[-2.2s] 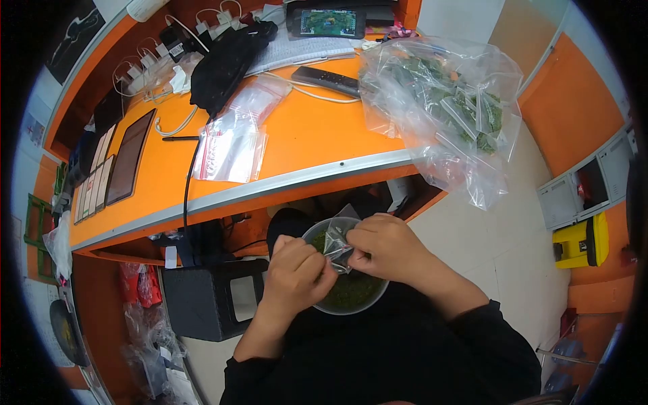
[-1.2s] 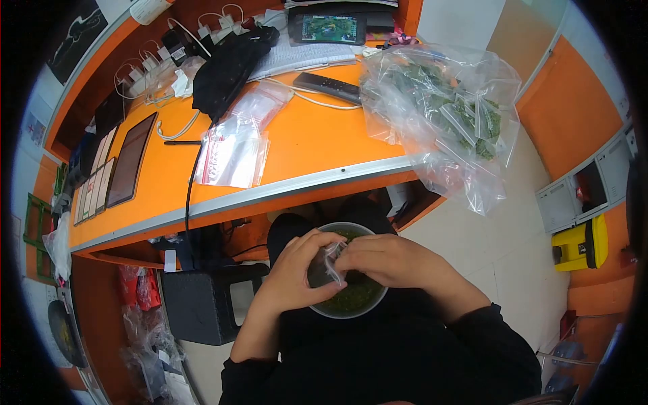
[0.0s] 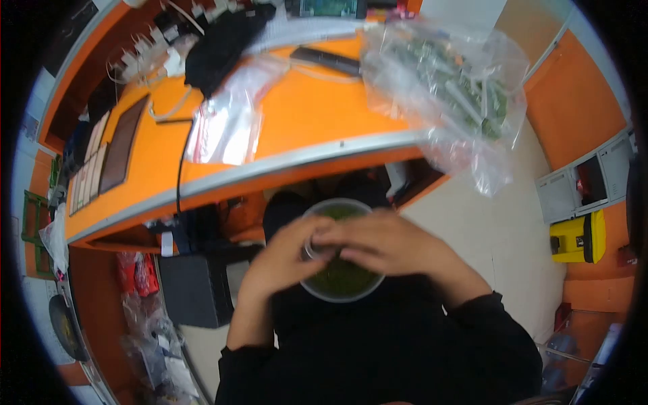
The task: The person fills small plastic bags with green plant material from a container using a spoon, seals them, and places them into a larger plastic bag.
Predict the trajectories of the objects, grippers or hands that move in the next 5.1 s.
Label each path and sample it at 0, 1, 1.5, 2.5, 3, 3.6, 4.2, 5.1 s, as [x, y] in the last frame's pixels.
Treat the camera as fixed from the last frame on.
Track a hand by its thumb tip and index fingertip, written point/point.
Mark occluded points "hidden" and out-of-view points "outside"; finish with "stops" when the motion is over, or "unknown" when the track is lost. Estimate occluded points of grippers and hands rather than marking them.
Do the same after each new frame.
small clear zip bag: [317, 246] [288, 226] [294, 227] [267, 222] [284, 226] [279, 226] [271, 225] [343, 239]
long black spoon: hidden [368, 237] [356, 259] [383, 225] [354, 254] [358, 251] [387, 222] [382, 241]
left hand: [329, 256]/[336, 223] [303, 228]/[291, 201] [308, 226]/[298, 207] [278, 224]/[264, 195] [301, 225]/[279, 204] [296, 223]/[275, 207] [289, 235]/[257, 200] [353, 258]/[345, 213]
right hand: [349, 254]/[329, 241] [382, 235]/[369, 223] [368, 257]/[364, 239] [418, 194]/[414, 182] [370, 245]/[369, 228] [380, 229]/[384, 206] [425, 195]/[424, 181] [398, 240]/[398, 205]

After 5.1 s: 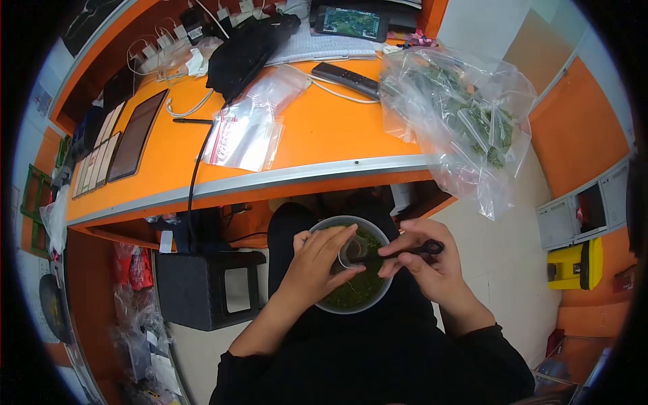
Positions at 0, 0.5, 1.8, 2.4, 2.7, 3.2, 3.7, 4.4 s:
small clear zip bag: [350, 252] [336, 247] [356, 261] [360, 272] [364, 278] [360, 281] [490, 170] hidden
long black spoon: [390, 255] [398, 239] [365, 230] stops
left hand: [358, 271]/[355, 227] [345, 259]/[337, 214] [347, 251]/[350, 243] [354, 264]/[351, 259] [357, 277]/[357, 272] [356, 280]/[355, 278] [292, 266]/[306, 238] [228, 161]/[223, 152]
right hand: [405, 255]/[408, 223] [441, 234]/[450, 207] [377, 265]/[386, 258] [375, 272]/[388, 269] [368, 279]/[382, 275] [370, 282]/[378, 279] [549, 187]/[532, 174] [535, 146]/[531, 121]

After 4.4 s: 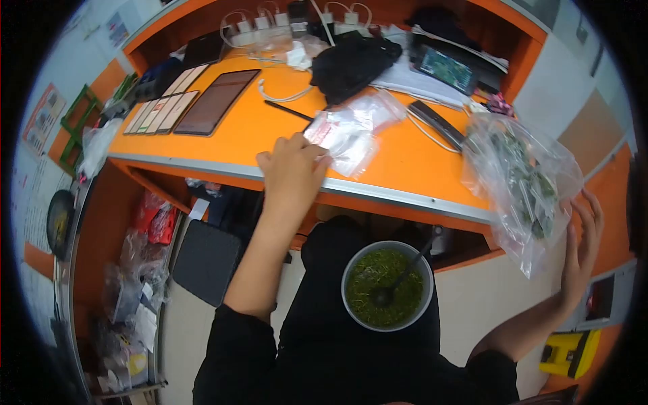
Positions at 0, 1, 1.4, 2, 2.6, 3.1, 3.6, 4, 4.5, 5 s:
small clear zip bag: [334, 137] [420, 251] [425, 263] [489, 244] [502, 241] [485, 232] [475, 228] [475, 227] [474, 228] [453, 236]
left hand: [324, 161]/[320, 150] [410, 277]/[401, 270] [410, 301]/[399, 292] [193, 116]/[181, 105] [172, 135]/[156, 127] [172, 133]/[151, 123] [172, 133]/[159, 121] [174, 128]/[154, 115] [175, 132]/[153, 128] [180, 177]/[181, 165]
right hand: [573, 226]/[575, 204] [454, 224]/[462, 222] [416, 295]/[425, 284] [503, 250]/[511, 233] [519, 251]/[528, 229] [503, 240]/[509, 219] [490, 242]/[497, 220] [490, 242]/[496, 218] [490, 241]/[497, 218] [465, 247]/[470, 227]

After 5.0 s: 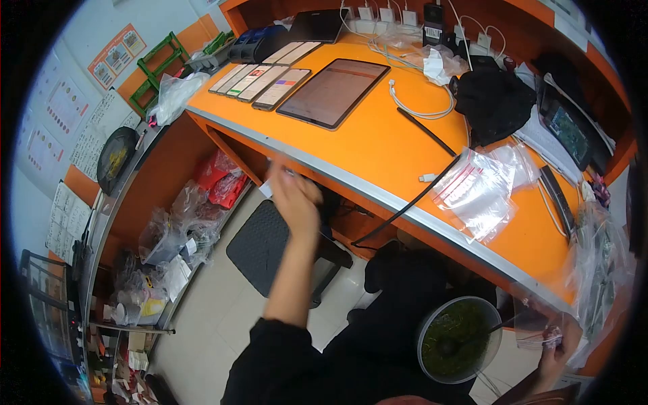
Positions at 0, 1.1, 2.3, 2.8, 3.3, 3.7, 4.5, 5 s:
small clear zip bag: [539, 324] [482, 332] [484, 351] [481, 335] [466, 324] [469, 302] [464, 299] [470, 312]
long black spoon: [486, 332] [486, 332] [486, 332] [486, 332] [486, 332] [491, 337] [473, 367] [465, 371]
left hand: [285, 172]/[287, 155] [473, 356]/[510, 307] [477, 360]/[485, 342] [473, 346]/[502, 317] [466, 338]/[482, 314] [473, 324]/[479, 284] [470, 313]/[480, 286] [473, 324]/[483, 304]
right hand: [544, 339]/[553, 320] [491, 327]/[495, 325] [485, 356]/[485, 349] [490, 351]/[492, 345] [528, 333]/[531, 328] [523, 326]/[519, 316] [479, 386]/[482, 382] [469, 388]/[471, 386]

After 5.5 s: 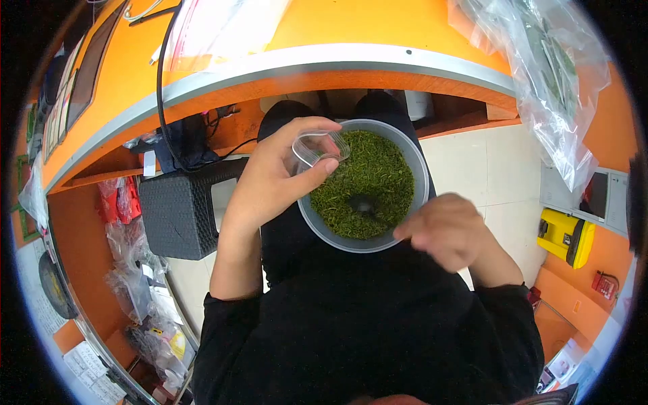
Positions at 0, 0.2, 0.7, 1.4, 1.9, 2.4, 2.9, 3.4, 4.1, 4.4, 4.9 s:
small clear zip bag: [319, 150] [318, 150] [292, 145] [305, 157] [299, 158] [280, 151] [283, 155] [343, 176] [371, 176] [365, 178] [303, 173]
long black spoon: [392, 223] [400, 212] [419, 175] [397, 236] [417, 186] [430, 170] [424, 176] [458, 169] [466, 202] [471, 184] [478, 170]
left hand: [336, 166]/[338, 129] [336, 167]/[336, 131] [314, 159]/[315, 123] [323, 168]/[323, 133] [318, 171]/[320, 137] [300, 166]/[299, 124] [305, 171]/[302, 124] [347, 194]/[360, 136] [381, 195]/[393, 132] [379, 196]/[384, 131] [314, 178]/[313, 95]
right hand: [416, 241]/[403, 239] [426, 211]/[410, 201] [472, 140]/[461, 126] [429, 235]/[426, 242] [473, 151]/[465, 145] [486, 141]/[478, 134] [478, 143]/[470, 135] [529, 160]/[525, 144] [528, 219]/[527, 157] [544, 194]/[543, 171] [558, 184]/[561, 168]

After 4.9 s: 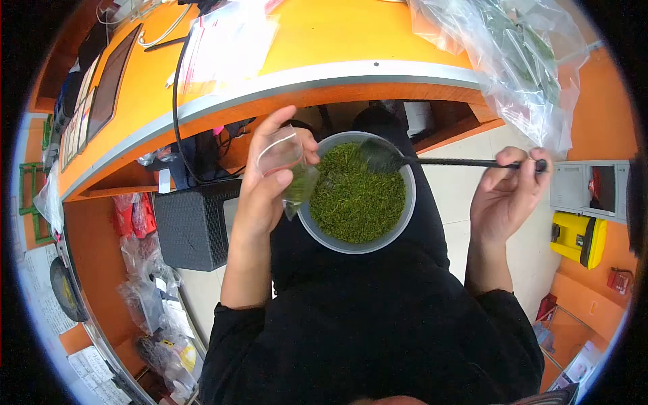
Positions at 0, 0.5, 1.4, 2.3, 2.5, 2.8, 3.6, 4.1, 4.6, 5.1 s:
small clear zip bag: [289, 172] [352, 171] [390, 212] [374, 220] [380, 222] [380, 226] [568, 124] [526, 56] hidden hidden
long black spoon: [451, 162] [381, 145] stops
large clear plastic bag of green packets: [508, 56] [508, 56] [508, 56] [508, 56] [508, 56] [508, 56] [508, 56] [501, 33] [548, 38] [526, 23]
left hand: [294, 173]/[297, 109] [326, 160]/[343, 145] [376, 214]/[376, 204] [365, 219]/[365, 218] [368, 222]/[365, 218] [370, 225]/[367, 222] [226, 215]/[233, 210] [167, 210]/[181, 211] [186, 186]/[194, 191] [220, 79]/[218, 55]
right hand: [537, 165]/[537, 148] [427, 186]/[432, 169] [391, 219]/[409, 214] [387, 227]/[408, 219] [388, 229]/[409, 222] [384, 233]/[405, 225] [609, 130]/[609, 104] [516, 39]/[514, 4] unknown

